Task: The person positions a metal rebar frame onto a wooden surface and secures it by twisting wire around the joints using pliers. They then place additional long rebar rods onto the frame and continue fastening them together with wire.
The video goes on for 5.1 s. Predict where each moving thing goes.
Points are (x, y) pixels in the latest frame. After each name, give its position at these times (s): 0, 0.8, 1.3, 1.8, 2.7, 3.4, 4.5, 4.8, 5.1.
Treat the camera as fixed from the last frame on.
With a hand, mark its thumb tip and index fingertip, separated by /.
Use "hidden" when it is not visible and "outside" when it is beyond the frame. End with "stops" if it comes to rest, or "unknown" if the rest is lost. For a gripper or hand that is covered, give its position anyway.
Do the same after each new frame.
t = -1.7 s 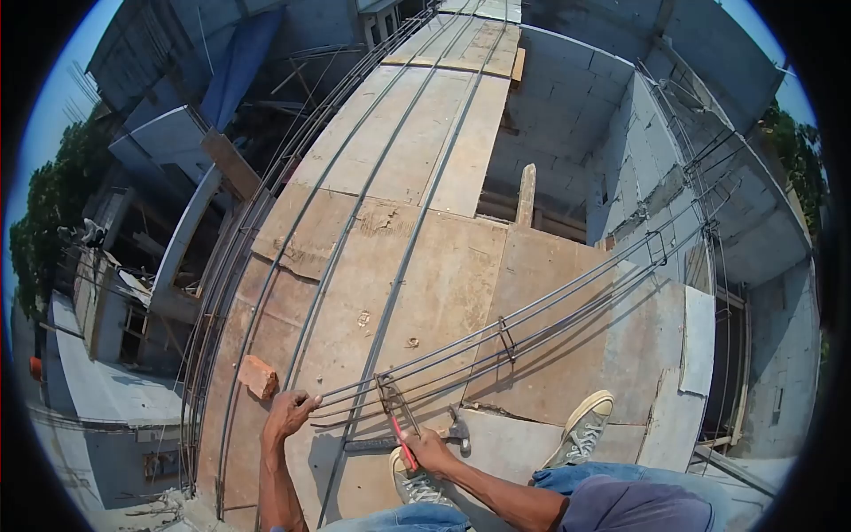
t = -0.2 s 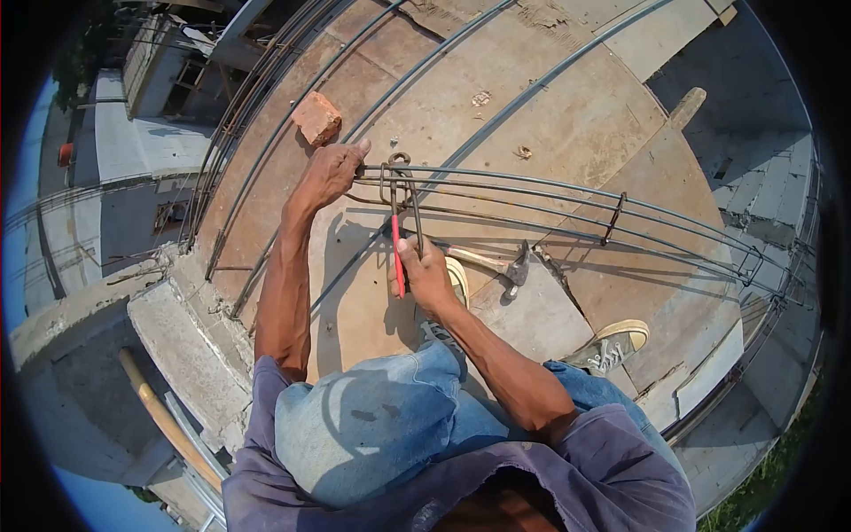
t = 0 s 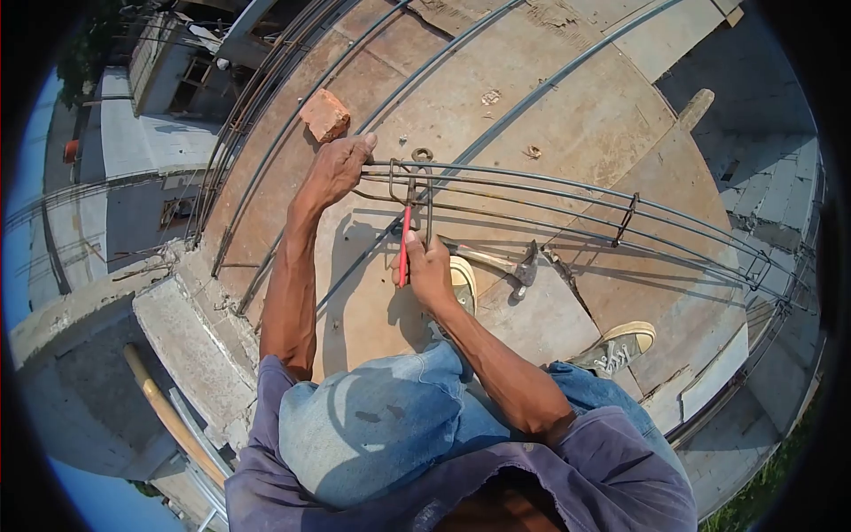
long rebar cage frame: (592, 213) (572, 209) (582, 206) (561, 191) (554, 205) (554, 206) (558, 203) stops
red-handled pliers: (416, 215) (381, 226) (405, 230) (410, 235) (374, 192) (381, 203) (361, 199) (363, 195) (328, 226)
square steel stirrup: (410, 182) (372, 188) (418, 175) (378, 169) (368, 180) (335, 190) stops
square steel stirrup: (625, 221) (617, 224) (615, 215) (610, 206) (614, 220) (612, 220) (627, 223) (631, 227) (628, 230)
left hand: (372, 141)/(356, 172) (378, 144)/(365, 152) (429, 194)/(408, 143) (468, 143)/(473, 134) (471, 176)/(473, 169) stops
right hand: (427, 226)/(420, 240) (378, 236)/(377, 250) (402, 231)/(398, 240) (400, 230)/(401, 231) (372, 216)/(358, 234) (354, 248)/(349, 250) (362, 255)/(360, 245) (359, 258)/(357, 241) (368, 302)/(365, 288)

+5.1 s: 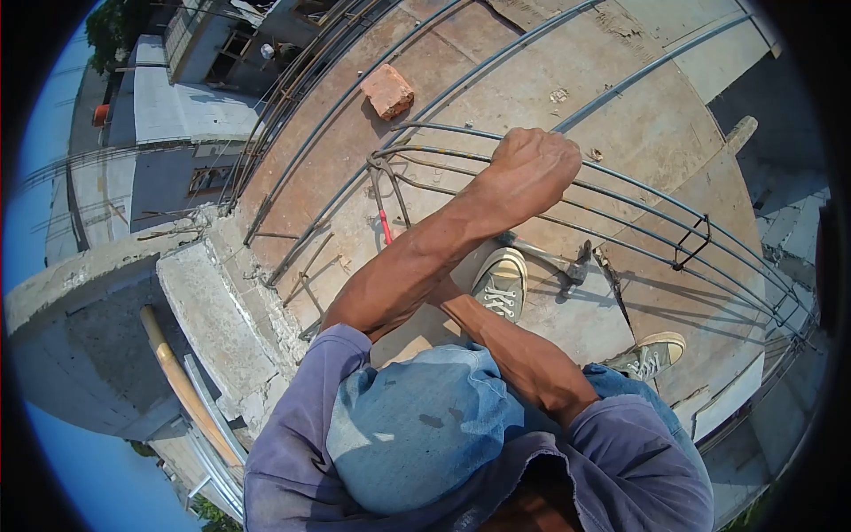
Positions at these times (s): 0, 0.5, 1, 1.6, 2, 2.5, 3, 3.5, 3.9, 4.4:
long rebar cage frame: (636, 213) (672, 219) (677, 206) (680, 213) (662, 213) (643, 212) (641, 211) (641, 211) (634, 217) (635, 221)
red-handled pliers: (388, 202) (451, 256) (705, 299) (648, 240) (624, 226) (597, 222) (566, 203) (532, 227) (530, 193) (442, 181)
square steel stirrup: (691, 242) (692, 229) (692, 213) (659, 202) (622, 195) (566, 178) (536, 170) (520, 161) (469, 161) (411, 160)
left hand: (556, 164)/(560, 163) (544, 154)/(556, 141) (544, 137)/(559, 121) (540, 142)/(557, 129) (528, 159)/(542, 145) (518, 169)/(544, 137) (545, 164)/(538, 113) (625, 197)/(615, 179) (625, 194)/(626, 193) (626, 206)/(627, 201)
right hand: (422, 285)/(420, 270) (487, 281)/(494, 279) (709, 324)/(701, 338) (661, 254)/(652, 263) (626, 232)/(610, 240) (596, 224)/(580, 229) (563, 215)/(547, 223) (521, 219)/(516, 227) (477, 239)/(478, 225) (426, 203)/(422, 220)

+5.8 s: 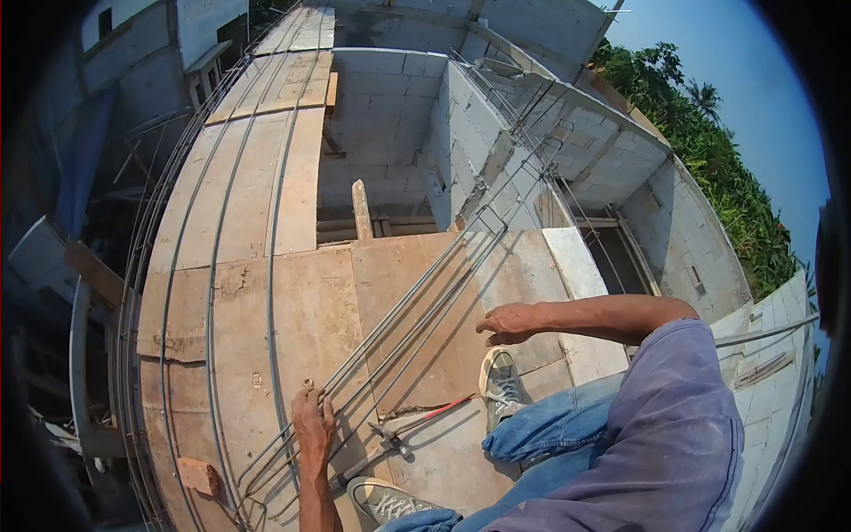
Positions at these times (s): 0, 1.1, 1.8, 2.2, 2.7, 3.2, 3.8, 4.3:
long rebar cage frame: (406, 313) (423, 313) (425, 303) (434, 285) (431, 290) (420, 285) (345, 363) (330, 388)
left hand: (324, 401)/(320, 391) (316, 448)/(312, 447) (322, 399)/(317, 391) (334, 405)/(327, 410) (322, 406)/(319, 414) (257, 449)/(259, 457) (236, 476)/(231, 489) (150, 460)/(146, 464)
right hand: (489, 347)/(482, 332) (522, 378)/(519, 370) (469, 252)/(470, 245) (496, 217)/(504, 207) (485, 197)/(492, 205) (476, 225)/(482, 231) (480, 226)/(481, 236) (383, 329)/(383, 340)

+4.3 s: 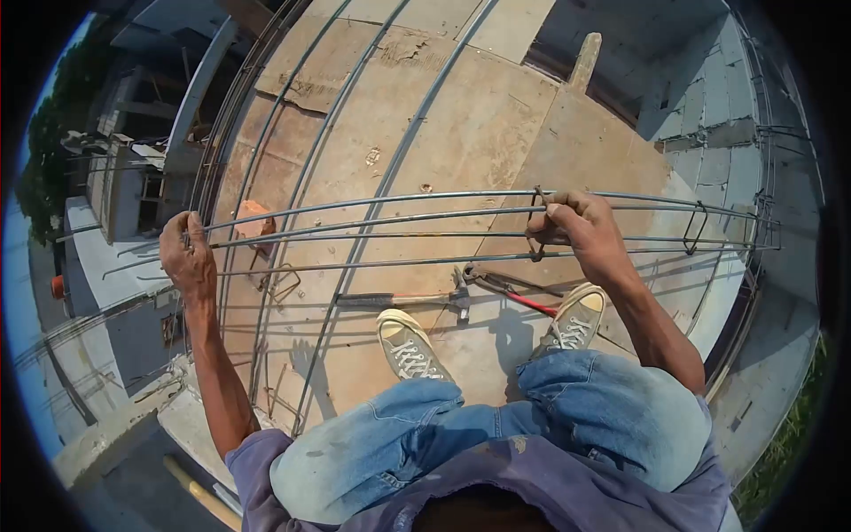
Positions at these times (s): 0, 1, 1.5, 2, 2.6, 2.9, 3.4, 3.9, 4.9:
long rebar cage frame: (445, 226) (522, 226) (579, 232) (602, 225) (560, 227) (557, 236) (524, 228) (561, 230) (565, 239)
red-handled pliers: (512, 290) (512, 290) (512, 290) (512, 290) (512, 290) (512, 290) (512, 290) (498, 281) (668, 278)
left hand: (192, 213)/(188, 214) (509, 235)/(488, 230) (506, 242)/(487, 235) (500, 235)/(482, 231) (417, 236)/(394, 235) (422, 248)/(405, 242) (481, 253)/(486, 229) (494, 245)/(477, 241) (494, 245)/(474, 242)
right hand: (551, 205)/(540, 213) (538, 236)/(554, 215) (618, 236)/(639, 208) (675, 241)/(692, 222) (626, 252)/(650, 233) (619, 261)/(637, 245) (564, 307)/(572, 286) (536, 304)/(533, 287) (675, 320)/(685, 313)

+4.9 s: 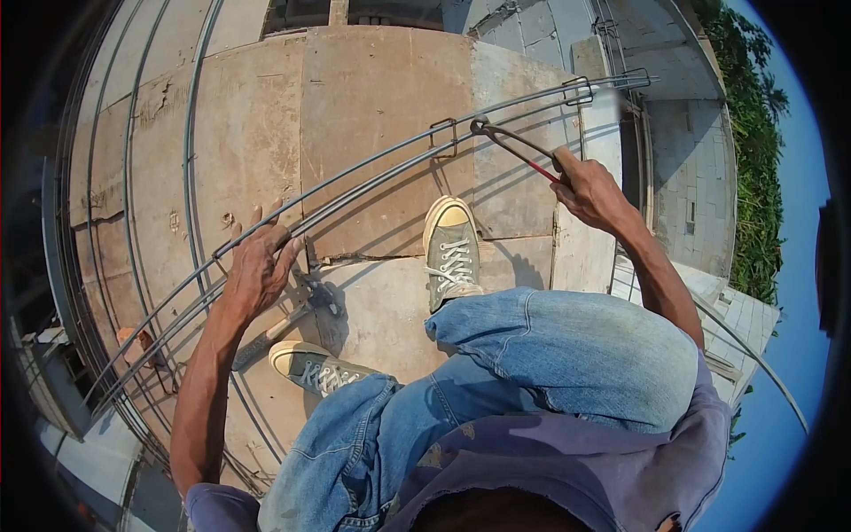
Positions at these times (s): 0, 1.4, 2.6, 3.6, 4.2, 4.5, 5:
long rebar cage frame: (366, 180) (373, 177) (386, 178) (398, 178) (389, 178) (395, 175) (421, 168)
red-handled pliers: (519, 146) (532, 140) (644, 72) (646, 84) (652, 80) (647, 115) (610, 139)
left hand: (293, 237)/(276, 247) (303, 249)/(281, 254) (297, 279)/(281, 261) (295, 284)/(282, 258) (297, 289)/(285, 264) (292, 286)/(277, 261) (297, 291)/(286, 264)
right hand: (554, 184)/(562, 171) (573, 163)/(589, 151) (610, 99)/(621, 102) (638, 119)/(647, 119) (636, 119)/(644, 120) (627, 158)/(634, 157) (637, 164)/(641, 151)

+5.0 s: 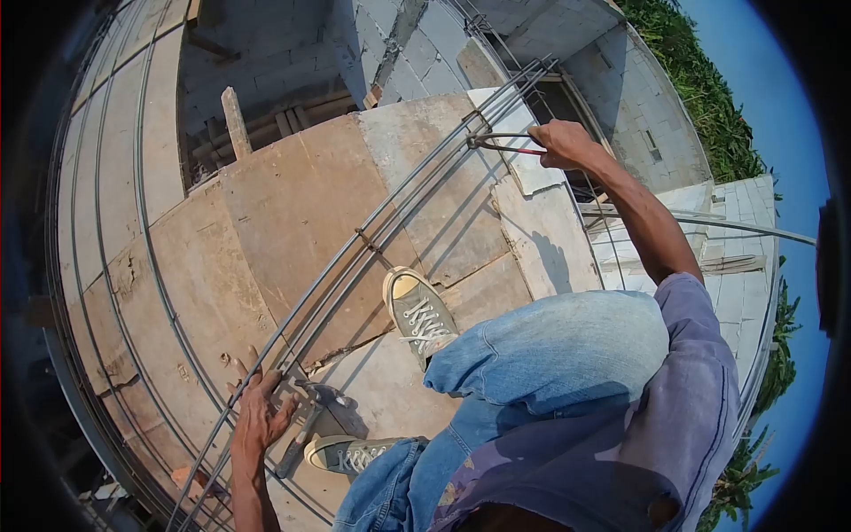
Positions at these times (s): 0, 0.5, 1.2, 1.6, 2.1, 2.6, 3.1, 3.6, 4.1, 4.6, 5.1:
long rebar cage frame: (352, 259) (313, 291) (269, 367) (258, 364) (230, 380) (240, 368) (250, 336) (256, 353) (270, 331) (261, 321) (268, 329)
red-handled pliers: (508, 142) (505, 222) (492, 224) stops
left hand: (296, 400)/(280, 382) (302, 377)/(284, 367) (270, 406)/(260, 396) (250, 414)/(251, 412) (232, 423)/(229, 422) (246, 408)/(242, 409) (292, 464)/(289, 455) (264, 469)/(259, 462) (296, 440)/(282, 431) (281, 449)/(269, 440) (239, 425)/(222, 409)
right hand: (546, 148)/(545, 133) (504, 253)/(513, 248) (383, 245)/(365, 228) (388, 233)/(370, 231) (368, 237)/(357, 232) (366, 238)/(352, 230) (365, 244)/(351, 232) (360, 256)/(333, 240) (357, 271)/(335, 238) (347, 258)/(327, 229) (355, 264)/(344, 254)

